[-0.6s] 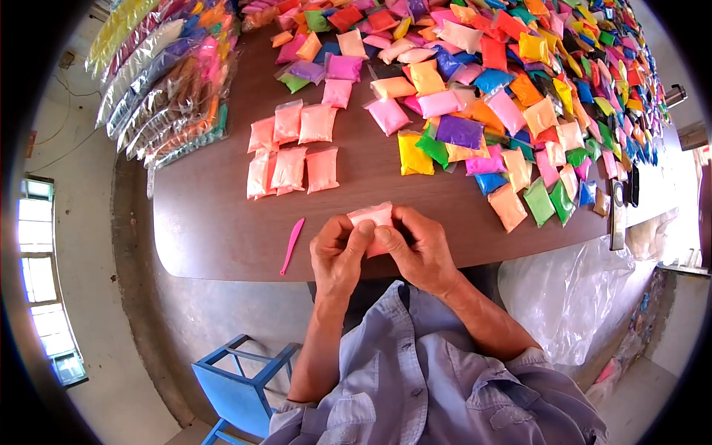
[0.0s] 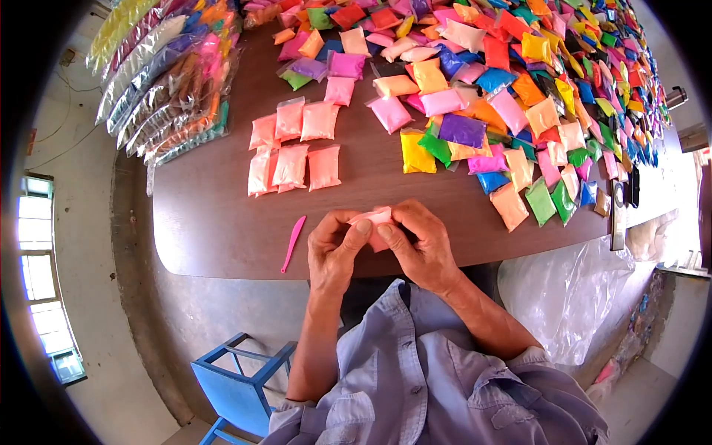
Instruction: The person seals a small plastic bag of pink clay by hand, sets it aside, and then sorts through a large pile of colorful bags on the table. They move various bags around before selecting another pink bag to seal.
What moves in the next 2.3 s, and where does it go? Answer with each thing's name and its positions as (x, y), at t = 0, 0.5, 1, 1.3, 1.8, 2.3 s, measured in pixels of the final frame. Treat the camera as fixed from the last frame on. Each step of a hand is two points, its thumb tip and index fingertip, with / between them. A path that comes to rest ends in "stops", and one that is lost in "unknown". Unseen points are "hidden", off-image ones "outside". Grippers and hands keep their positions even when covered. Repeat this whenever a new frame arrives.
right hand: (380, 230)/(381, 216) (374, 236)/(376, 216) (379, 248)/(381, 231) (388, 240)/(385, 223) (390, 237)/(389, 224) (394, 236)/(389, 218)

